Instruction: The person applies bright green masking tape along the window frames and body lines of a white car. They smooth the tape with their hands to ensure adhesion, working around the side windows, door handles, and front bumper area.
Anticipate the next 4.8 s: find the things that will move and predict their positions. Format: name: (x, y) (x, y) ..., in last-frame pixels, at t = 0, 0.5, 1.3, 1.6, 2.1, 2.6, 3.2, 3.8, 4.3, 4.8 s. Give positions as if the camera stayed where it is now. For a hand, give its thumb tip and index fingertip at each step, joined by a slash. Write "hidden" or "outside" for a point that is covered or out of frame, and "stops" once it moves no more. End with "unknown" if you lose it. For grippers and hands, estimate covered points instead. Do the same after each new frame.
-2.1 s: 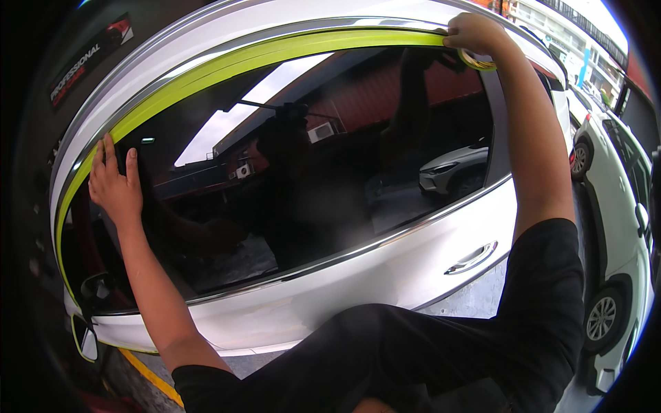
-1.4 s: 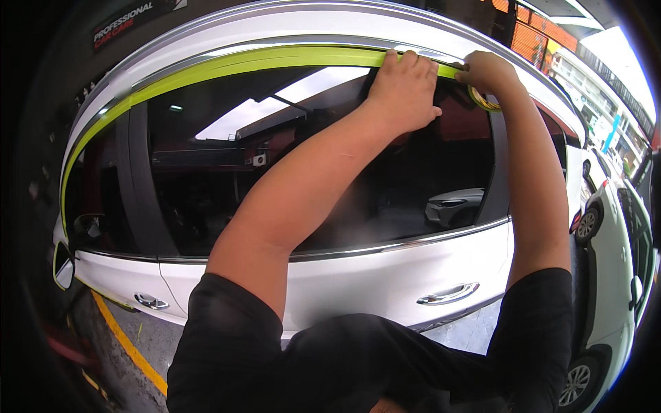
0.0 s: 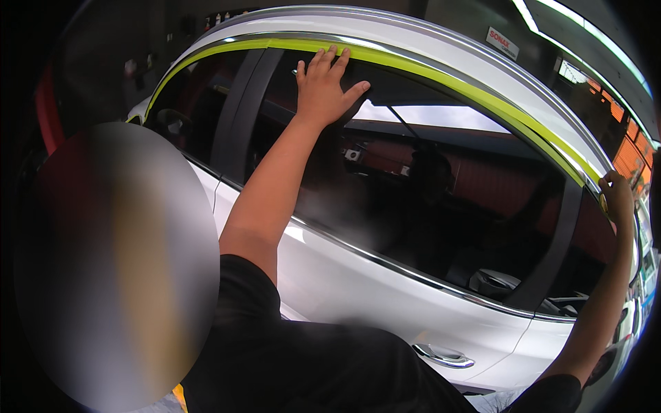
roll of bright green masking tape: (605, 204) (601, 220) (589, 208) (586, 206) (586, 205) (586, 204) (598, 234) (608, 275) outside hidden
left hand: (364, 85)/(344, 50) (374, 87)/(359, 53) (397, 101)/(398, 61) (396, 101)/(397, 62) (407, 104)/(410, 66) (558, 211)/(572, 177) (562, 214)/(570, 180) (560, 213)/(576, 175) (576, 228)/(586, 185) (305, 339)/(330, 323)
right hand: (603, 181)/(607, 185) (596, 195)/(602, 198) (582, 185)/(588, 183) (582, 187)/(589, 180) (581, 183)/(588, 183) (582, 187)/(586, 179) (583, 187)/(584, 185) (609, 266)/(610, 268) (432, 411)/(429, 412) (343, 406)/(354, 402)

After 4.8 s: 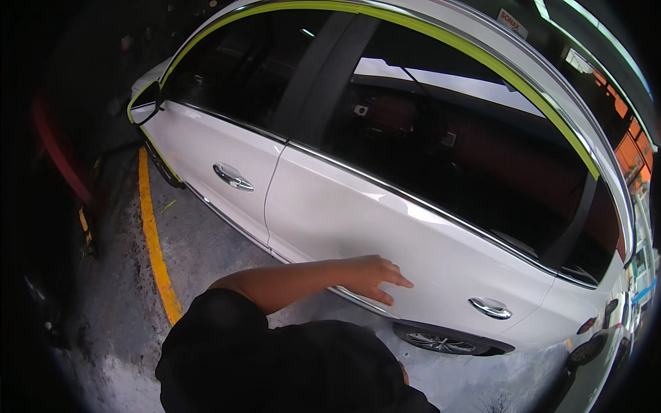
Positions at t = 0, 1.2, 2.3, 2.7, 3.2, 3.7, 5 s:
roll of bright green masking tape: hidden hidden (228, 307) (202, 267) (202, 251) (211, 242) (174, 247)
left hand: (385, 302)/(405, 284) (239, 291)/(239, 283) (217, 307)/(220, 295) (196, 262)/(195, 256) (198, 253)/(199, 247) (204, 238)/(205, 233) (169, 244)/(170, 239)
right hand: (382, 369)/(390, 364) (379, 394)/(378, 386) (225, 319)/(224, 286) (200, 276)/(191, 242) (200, 248)/(199, 221) (337, 62)/(362, 34) (337, 50)/(369, 36)

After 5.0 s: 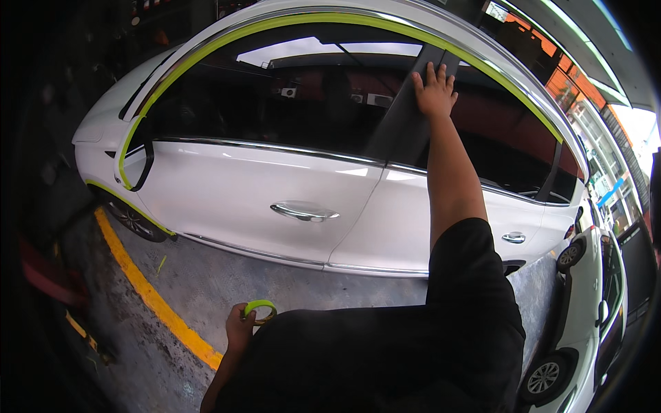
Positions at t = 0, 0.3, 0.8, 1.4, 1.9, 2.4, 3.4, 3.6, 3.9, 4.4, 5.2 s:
roll of bright green masking tape: (259, 312) (256, 308) (288, 296) (286, 294) (247, 308) (262, 306) (269, 230) (256, 214) (223, 175) (209, 155) (217, 162)
left hand: (253, 312)/(247, 306) (251, 310)/(246, 306) (281, 299)/(275, 293) (277, 297)/(273, 291) (232, 315)/(229, 299) (246, 305)/(248, 288) (248, 227)/(250, 227) (236, 209)/(237, 209) (200, 174)/(202, 175) (171, 154)/(170, 154) (178, 153)/(176, 152)
right hand: (412, 75)/(432, 63) (417, 69)/(441, 59) (419, 64)/(438, 49) (307, 294)/(294, 289) (258, 327)/(257, 322) (273, 328)/(268, 317) (282, 243)/(277, 231) (266, 228)/(260, 213) (228, 195)/(220, 168) (210, 176)/(200, 156) (219, 178)/(208, 162)

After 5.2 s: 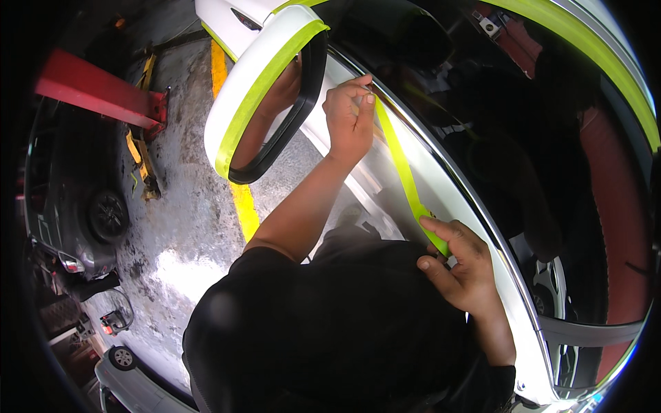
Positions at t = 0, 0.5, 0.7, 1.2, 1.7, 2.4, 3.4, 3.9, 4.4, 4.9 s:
roll of bright green masking tape: (436, 233) (440, 227) (445, 218) (424, 167) (429, 147) (433, 139) (439, 154) (436, 158) (431, 154) (421, 143)
left hand: (369, 97)/(365, 94) (367, 96)/(359, 91) (364, 89)/(349, 77) (348, 56)/(331, 45) (345, 45)/(322, 25) (353, 56)/(319, 37) (363, 94)/(348, 59) (365, 95)/(341, 55) (364, 89)/(339, 51) (370, 75)/(329, 45)
right hand: (420, 260)/(424, 220) (425, 261)/(429, 223) (430, 250)/(434, 213) (407, 186)/(407, 148) (424, 157)/(413, 131) (435, 148)/(425, 124) (433, 167)/(427, 138) (437, 166)/(426, 138) (431, 168)/(420, 137) (422, 156)/(410, 123)

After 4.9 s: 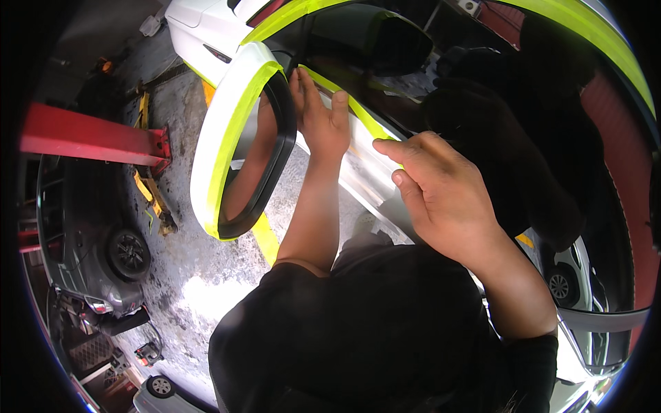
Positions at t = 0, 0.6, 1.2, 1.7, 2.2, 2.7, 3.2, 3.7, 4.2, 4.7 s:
roll of bright green masking tape: (401, 165) (412, 162) (434, 165) (450, 167) (455, 178) (463, 179) (459, 196) (456, 201) stops
left hand: (347, 92)/(301, 69) (352, 85)/(303, 66) (328, 83)/(304, 61) (340, 86)/(303, 61) (331, 98)/(309, 70) (331, 98)/(313, 69) stops
right hand: (405, 177)/(385, 148) (413, 168)/(393, 142) (447, 147)/(425, 118) (467, 166)/(435, 124) (469, 176)/(446, 139) (472, 158)/(443, 122) (461, 196)/(446, 161) (458, 198)/(445, 159) (453, 205)/(442, 159) (451, 206)/(439, 160)

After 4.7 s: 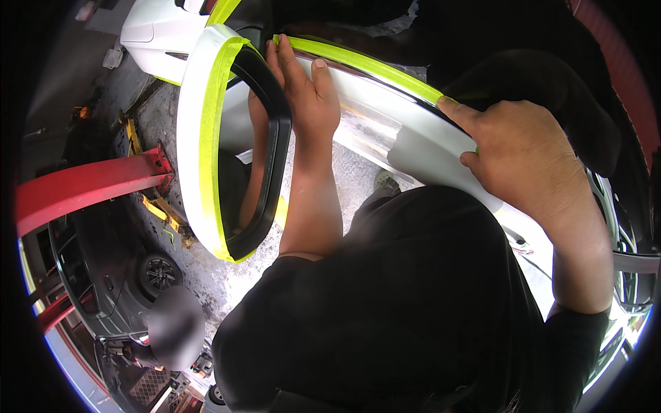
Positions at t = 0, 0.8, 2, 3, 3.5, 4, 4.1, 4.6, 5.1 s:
left hand: (316, 63)/(286, 37) (383, 94)/(351, 55) (345, 79)/(304, 54) (350, 76)/(299, 50) (328, 71)/(281, 50) (326, 63)/(295, 41) (324, 62)/(293, 41) (318, 56)/(280, 39) (394, 111)/(374, 74)
right hand: (475, 152)/(451, 102) (479, 149)/(460, 106) (478, 148)/(456, 104) (466, 161)/(456, 110) (462, 157)/(451, 105) (466, 153)/(454, 105) (465, 154)/(453, 104) (466, 151)/(451, 104) (460, 153)/(444, 100)

